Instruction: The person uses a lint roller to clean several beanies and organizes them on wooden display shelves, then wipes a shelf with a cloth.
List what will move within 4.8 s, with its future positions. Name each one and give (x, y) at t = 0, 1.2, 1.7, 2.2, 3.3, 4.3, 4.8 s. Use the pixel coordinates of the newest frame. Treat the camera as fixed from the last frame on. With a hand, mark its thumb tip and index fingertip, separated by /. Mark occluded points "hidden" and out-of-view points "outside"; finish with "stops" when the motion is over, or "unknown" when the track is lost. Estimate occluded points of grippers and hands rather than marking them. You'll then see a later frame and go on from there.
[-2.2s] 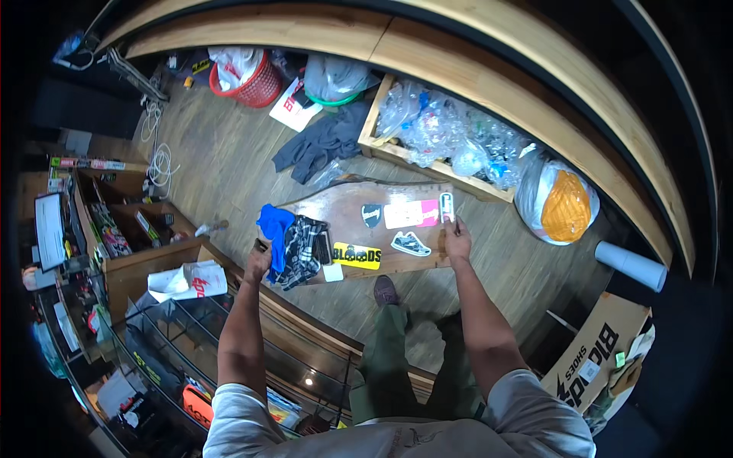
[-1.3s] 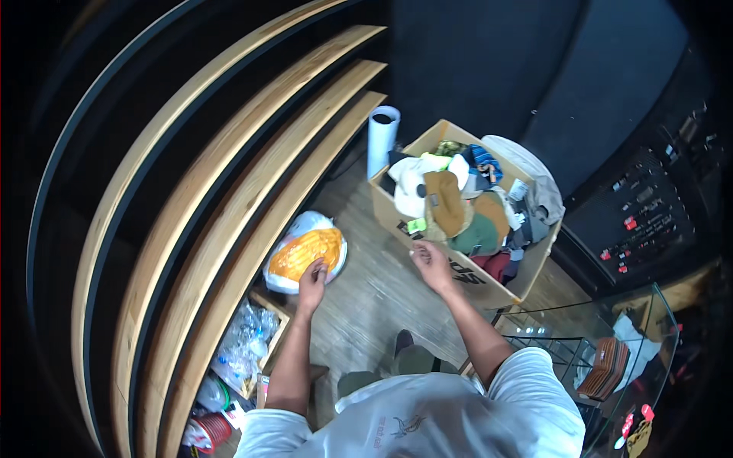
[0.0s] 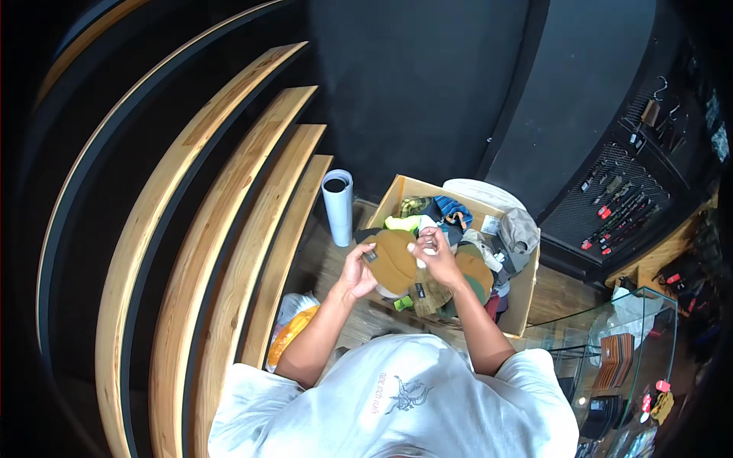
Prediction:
mustard brown beanie: (393, 260) (502, 379) outside outside outside outside outside
left hand: (371, 243)/(391, 240) (496, 352)/(506, 357) outside outside outside outside outside
right hand: (409, 248)/(420, 236) (517, 385)/(519, 376) outside outside outside outside outside

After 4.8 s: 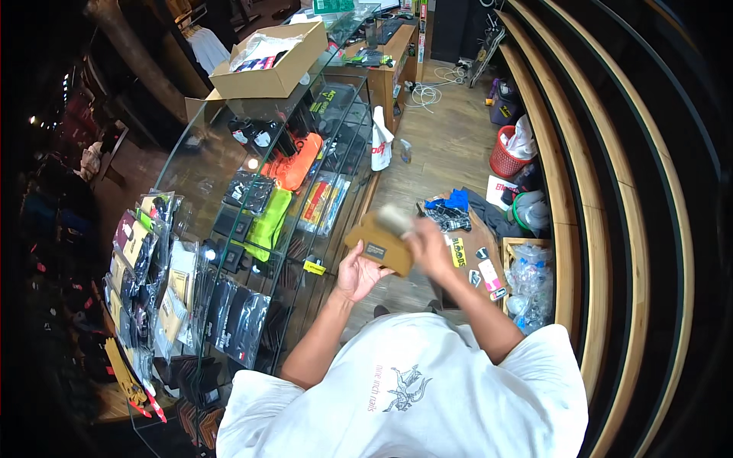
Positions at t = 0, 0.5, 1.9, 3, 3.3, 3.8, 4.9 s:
mustard brown beanie: (379, 244) (396, 237) (383, 215) (383, 221) (381, 227) (385, 223) (420, 248)
white brush with black bristles: (395, 222) (453, 199) (407, 227) (439, 195) (407, 205) (406, 222) (445, 225)
left hand: (359, 242)/(382, 233) (355, 236)/(381, 223) (369, 216)/(390, 209) (362, 215)/(381, 206) (366, 223)/(383, 212) (371, 213)/(392, 210) (394, 237)/(405, 233)
right hand: (410, 237)/(413, 223) (458, 211)/(462, 200) (417, 243)/(419, 222) (425, 216)/(432, 201) (418, 222)/(425, 206) (419, 231)/(424, 213) (444, 235)/(446, 230)

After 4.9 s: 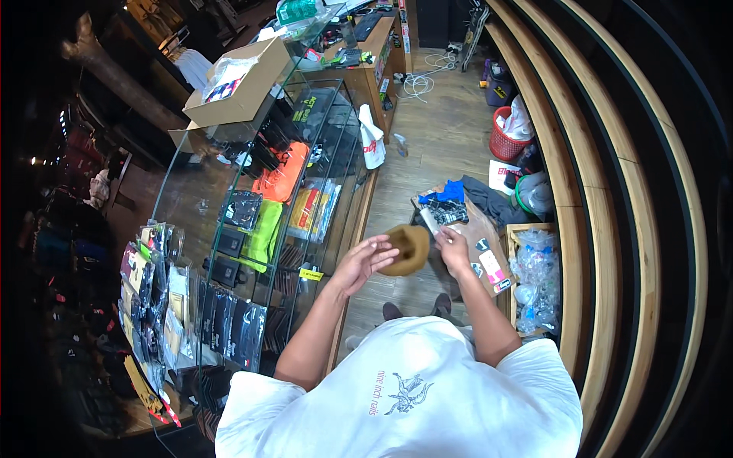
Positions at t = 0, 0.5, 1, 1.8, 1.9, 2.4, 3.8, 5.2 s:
mustard brown beanie: (404, 250) (408, 267) (407, 273) (405, 270) (401, 266) (428, 233) (453, 248) (435, 203)
white brush with black bristles: (431, 222) (437, 246) (424, 282) (427, 271) (423, 261) (432, 214) (524, 212) (447, 195)
left hand: (374, 241)/(388, 234) (379, 270)/(382, 267) (405, 282)/(400, 285) (400, 285)/(399, 281) (405, 287)/(405, 280) (388, 236)/(384, 189) (442, 224)/(456, 226) (429, 194)/(445, 200)
right hand: (433, 233)/(436, 226) (439, 257)/(442, 255) (427, 292)/(430, 290) (429, 283)/(425, 283) (428, 274)/(425, 272) (451, 222)/(437, 211) (518, 220)/(527, 209) (441, 213)/(449, 207)

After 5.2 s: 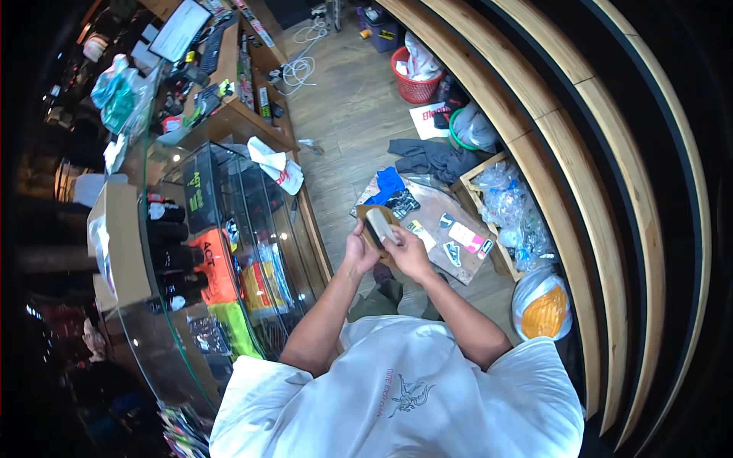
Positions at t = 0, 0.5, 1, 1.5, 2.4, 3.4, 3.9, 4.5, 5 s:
mustard brown beanie: (373, 227) (374, 214) (414, 228) (492, 287) (506, 293) (493, 237) (537, 229) (629, 251) (645, 295)
white brush with black bristles: (381, 227) (428, 228) hidden hidden (430, 233) stops
crumpled clear plastic wad: (526, 256) (526, 256) (526, 256) (526, 256) (526, 256) (524, 240) (525, 266) (587, 274) (606, 298)
left hand: (361, 219)/(381, 214) (354, 201)/(367, 205) (413, 207)/(418, 209) (483, 274)/(492, 263) (502, 285)/(513, 276) (488, 236)/(493, 224) (531, 232)/(535, 219) (589, 282)/(622, 283) (614, 296)/(642, 297)
right hand: (385, 241)/(390, 226) (423, 237)/(429, 233) (454, 224)/(444, 221) (516, 302)/(518, 291) (525, 294)/(517, 290) (520, 247)/(528, 246) (525, 274)/(529, 256) (604, 258)/(609, 245) (617, 301)/(625, 283)

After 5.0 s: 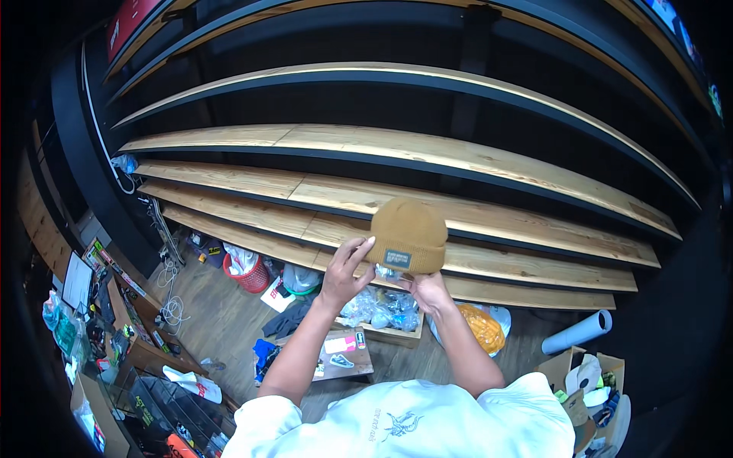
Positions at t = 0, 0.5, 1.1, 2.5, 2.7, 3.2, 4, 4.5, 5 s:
mustard brown beanie: (408, 236) (492, 242) (527, 244) (529, 164) (531, 162) (526, 159) (550, 175) (601, 212) (634, 261)
crumpled clear plastic wad: (389, 273) (444, 276) (499, 277) hidden hidden hidden hidden hidden hidden
left hand: (372, 266)/(373, 242) (459, 287)/(475, 276) (521, 250)/(520, 235) (539, 163)/(522, 140) (522, 144)/(500, 135) (504, 140)/(505, 150) (539, 158)/(541, 166) (580, 203)/(584, 206) (621, 249)/(620, 256)
right hand: (407, 263)/(403, 250) (479, 255)/(477, 243) (512, 266)/(517, 250) (535, 179)/(550, 153) (552, 165)/(555, 154) (551, 152)/(540, 155) (566, 183)/(554, 183) (610, 231)/(603, 222) (640, 273)/(634, 267)

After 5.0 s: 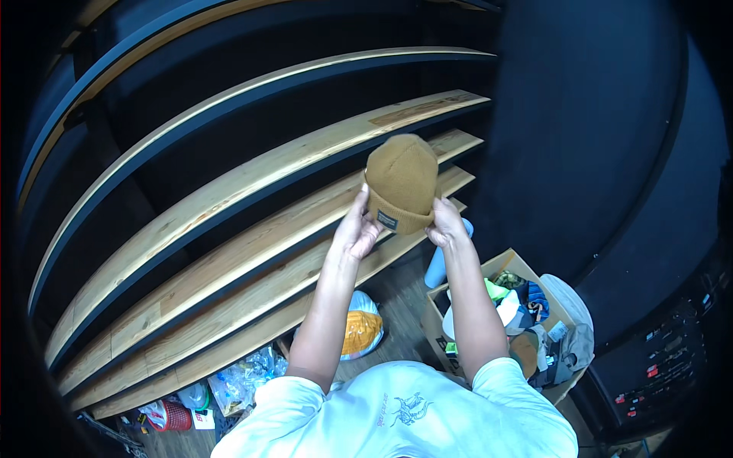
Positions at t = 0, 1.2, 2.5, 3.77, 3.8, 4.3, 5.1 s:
mustard brown beanie: (401, 183) (408, 141) (396, 108) (392, 101) stops
left hand: (362, 190)/(377, 191) (381, 157)/(382, 154) (397, 114)/(378, 93) (381, 117)/(366, 102) (378, 116)/(363, 101) (395, 166)/(399, 160) (451, 344)/(451, 335)
right hand: (421, 189)/(410, 187) (427, 162)/(423, 155) (400, 120)/(420, 88) (405, 121)/(419, 98) (405, 121)/(421, 99) (429, 183)/(431, 176) (487, 358)/(492, 353)

